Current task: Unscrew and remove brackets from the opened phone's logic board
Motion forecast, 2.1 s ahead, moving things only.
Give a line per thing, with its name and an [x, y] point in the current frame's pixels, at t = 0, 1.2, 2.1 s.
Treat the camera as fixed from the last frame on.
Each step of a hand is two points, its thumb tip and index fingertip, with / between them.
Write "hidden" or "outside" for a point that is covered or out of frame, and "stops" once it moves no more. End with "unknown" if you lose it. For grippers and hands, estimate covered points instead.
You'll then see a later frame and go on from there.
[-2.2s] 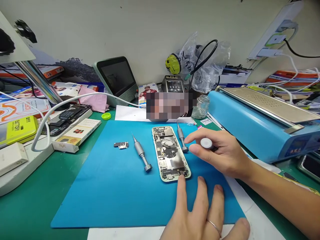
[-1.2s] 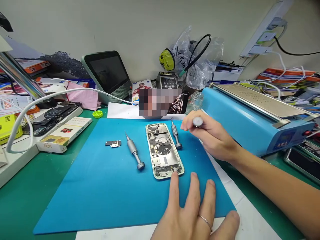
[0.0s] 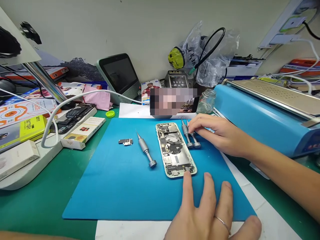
right hand: [196, 128]/[190, 135] [195, 129]/[187, 135] [158, 140]/[148, 145]

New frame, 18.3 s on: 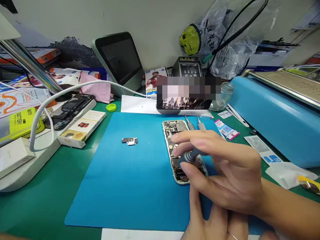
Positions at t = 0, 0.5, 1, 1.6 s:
right hand: [185, 164]/[186, 142] [183, 166]/[182, 142] [181, 166]/[179, 142] [181, 156]/[186, 124]

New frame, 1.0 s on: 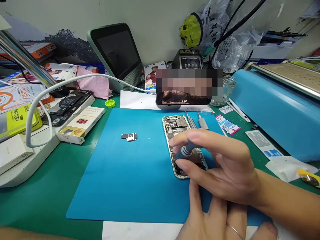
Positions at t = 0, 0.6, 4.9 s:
gray precision screwdriver: [186, 150] [190, 144] hidden
right hand: [181, 160]/[179, 135] [182, 150]/[187, 117] unknown

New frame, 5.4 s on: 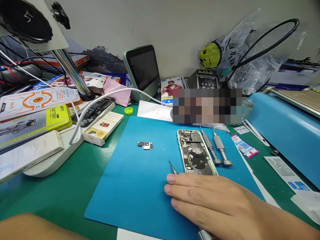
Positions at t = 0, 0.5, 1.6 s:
gray precision screwdriver: hidden [238, 177] [233, 155]
right hand: [189, 217]/[167, 204] [220, 173]/[216, 172] [224, 151]/[227, 135]

